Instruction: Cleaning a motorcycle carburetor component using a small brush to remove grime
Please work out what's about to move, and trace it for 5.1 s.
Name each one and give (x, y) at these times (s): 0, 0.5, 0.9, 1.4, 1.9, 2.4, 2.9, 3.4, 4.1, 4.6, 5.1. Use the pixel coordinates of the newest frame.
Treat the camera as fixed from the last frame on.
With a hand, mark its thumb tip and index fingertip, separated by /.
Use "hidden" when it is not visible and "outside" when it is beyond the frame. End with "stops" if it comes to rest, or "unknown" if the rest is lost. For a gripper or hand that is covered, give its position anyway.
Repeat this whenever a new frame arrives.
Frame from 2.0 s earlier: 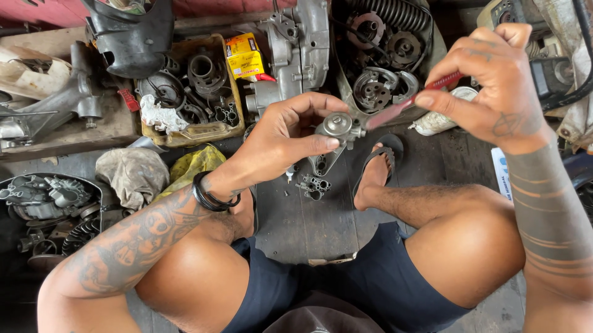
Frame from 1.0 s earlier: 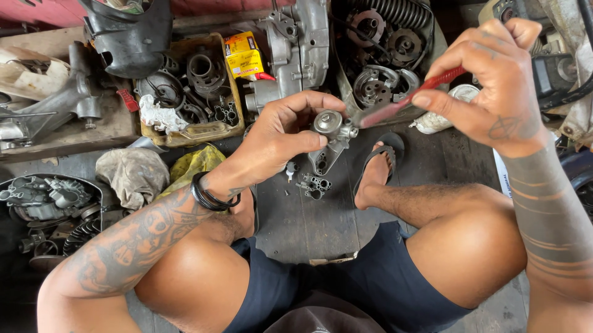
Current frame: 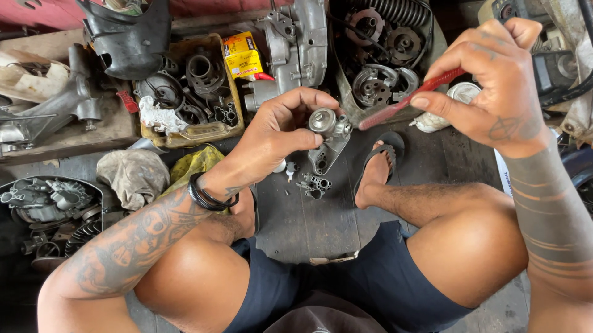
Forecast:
red toothbrush: (419, 93) (415, 92) (409, 103) (412, 104) (413, 99) (411, 94) (413, 91) (405, 98) (403, 102) (405, 102) (412, 92)
left hand: (315, 144)/(333, 108) (316, 146)/(331, 108) (315, 147)/(331, 106) (317, 147)/(334, 103) (315, 148)/(335, 103) (322, 142)/(337, 97) (323, 136)/(338, 102) (323, 127)/(339, 104) (317, 114)/(324, 111) (323, 119)/(331, 115) (313, 112)/(324, 106)
right hand: (410, 96)/(434, 91) (408, 97)/(428, 92) (397, 112)/(421, 102) (401, 114)/(421, 104) (401, 105)/(420, 101) (397, 103)/(417, 97) (400, 98)/(425, 90) (386, 107)/(414, 94) (383, 109)/(413, 97) (384, 105)/(416, 94) (403, 98)/(427, 84)

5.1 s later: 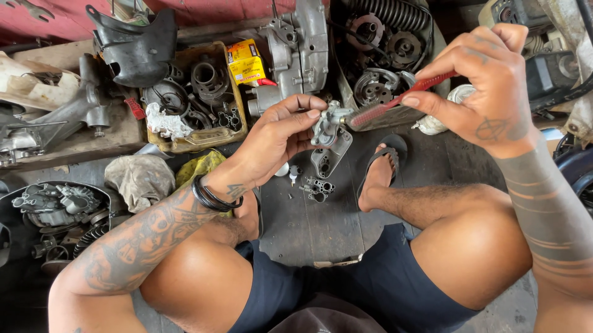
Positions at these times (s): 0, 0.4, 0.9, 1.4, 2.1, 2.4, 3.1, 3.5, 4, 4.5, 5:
small silver carburetor part: (330, 125) (331, 130) (331, 127) (330, 126) (329, 122) (330, 126) (324, 124) (332, 136) (332, 138) (333, 138) (334, 147)
red toothbrush: (410, 93) (399, 100) (403, 91) (400, 96) (410, 85) (409, 85) (399, 103) (394, 100) (394, 100) (396, 101) (383, 109)
left hand: (314, 115)/(325, 109) (316, 117)/(333, 113) (314, 114)/(331, 111) (314, 113)/(328, 112) (317, 110)/(317, 114) (321, 112)/(323, 120) (314, 106)/(317, 118) (321, 114)/(325, 132) (319, 120)/(332, 132) (320, 120)/(331, 137) (323, 125)/(336, 146)
right hand: (401, 100)/(424, 85) (393, 112)/(401, 98) (402, 102)/(410, 87) (394, 110)/(405, 94) (398, 89)/(425, 83) (397, 89)/(423, 84) (383, 109)/(406, 97) (378, 110)/(402, 96) (378, 106)/(402, 93) (383, 110)/(406, 99) (369, 118)/(389, 104)

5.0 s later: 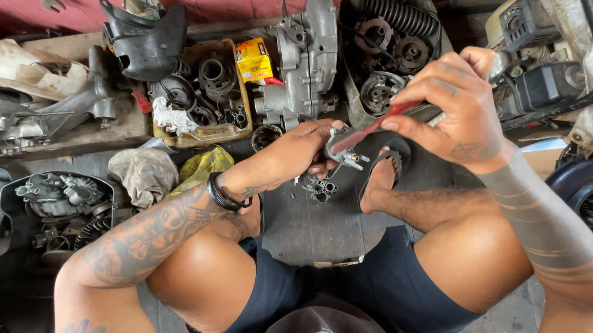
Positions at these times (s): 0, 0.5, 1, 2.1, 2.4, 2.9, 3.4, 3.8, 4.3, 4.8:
small silver carburetor part: (342, 149) (342, 148) (338, 146) (326, 149) (326, 152) (327, 161) (322, 149) stops
red toothbrush: (393, 113) (401, 93) (383, 118) (389, 111) (414, 70) (388, 128) (388, 121) (382, 133) (377, 129) (380, 123)
left hand: (332, 127)/(343, 149) (329, 133)/(346, 149) (334, 120)/(330, 154) (328, 120)/(328, 154) (332, 121)/(333, 156) (338, 127)/(343, 159) (328, 118)/(333, 148) (327, 115)/(330, 149) (328, 117)/(336, 146) (325, 115)/(333, 140)
right hand: (379, 122)/(399, 109) (393, 98)/(406, 88) (372, 132)/(385, 117) (394, 116)/(393, 103) (423, 77)/(421, 74) (392, 132)/(390, 123) (395, 121)/(393, 114) (385, 137)/(385, 130) (382, 128)/(378, 119) (386, 120)/(383, 115)

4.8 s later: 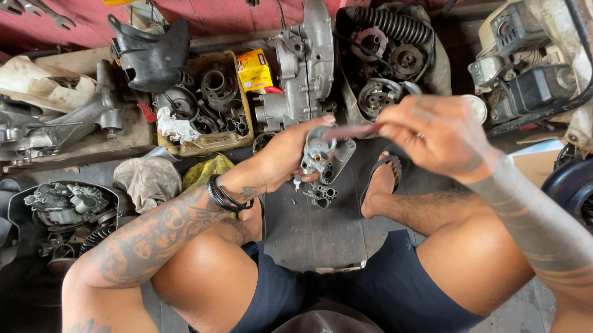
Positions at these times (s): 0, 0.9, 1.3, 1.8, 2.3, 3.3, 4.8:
small silver carburetor part: (318, 152) (323, 151) (325, 149) (322, 137) (329, 139) (304, 117) (348, 144)
red toothbrush: (378, 128) (375, 130) (373, 136) (407, 107) (402, 111) (402, 105) (448, 86)
left hand: (324, 120)/(332, 144) (328, 121)/(338, 145) (327, 118)/(331, 151) (313, 112)/(329, 126) (320, 109)/(321, 139) (292, 87)/(316, 119) (338, 111)/(342, 149)
right hand: (383, 125)/(380, 120) (378, 128)/(380, 125) (377, 136)/(376, 128) (414, 111)/(408, 105) (405, 118)/(402, 107) (400, 113)/(404, 103) (518, 5)/(464, 86)

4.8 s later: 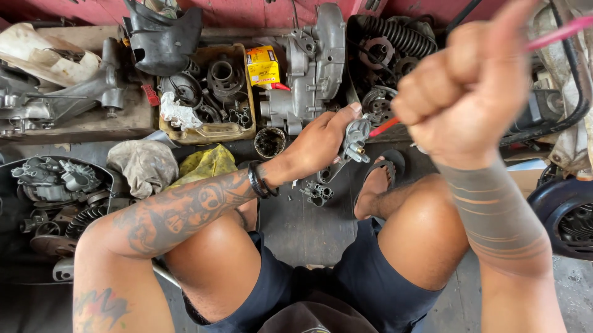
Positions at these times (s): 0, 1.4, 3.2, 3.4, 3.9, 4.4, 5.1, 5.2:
small silver carburetor part: (358, 138) (354, 137) (346, 124) (336, 151) (321, 164) (326, 152) (327, 139) (328, 138)
red toothbrush: (463, 83) (445, 89) (399, 100) (496, 68) (487, 107) (444, 105) (375, 102) (361, 119)
left hand: (352, 105)/(351, 143) (346, 97)/(357, 127) (332, 84)/(338, 124) (334, 100)/(348, 150) (330, 111)/(332, 169) (328, 101)/(334, 158) (323, 106)/(340, 125) (326, 107)/(343, 123)
right hand: (530, 16)/(480, 82) (564, 15)/(509, 71) (484, 43)/(476, 83) (473, 82)/(510, 113) (531, 58)/(539, 75) unknown

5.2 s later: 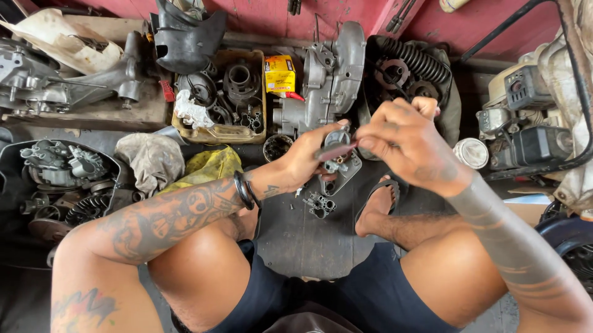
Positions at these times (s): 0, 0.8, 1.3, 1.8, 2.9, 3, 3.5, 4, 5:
red toothbrush: (373, 138) (393, 116) (396, 136) (397, 134) (392, 138) (397, 126) (405, 126) (412, 126) (410, 133)
left hand: (338, 121)/(354, 138) (344, 121)/(363, 133) (347, 125)/(355, 143) (348, 125)/(348, 152) (346, 132)/(363, 135) (347, 140)/(362, 132) (350, 121)/(356, 145) (352, 119)/(351, 148) (357, 123)/(351, 151)
right hand: (363, 134)/(361, 137) (382, 121)/(380, 121) (391, 129)/(389, 127) (391, 131)/(388, 130) (382, 135)/(386, 132) (384, 131)/(387, 128) (392, 130)/(395, 131) (397, 131)/(400, 130) (399, 133)/(404, 129)

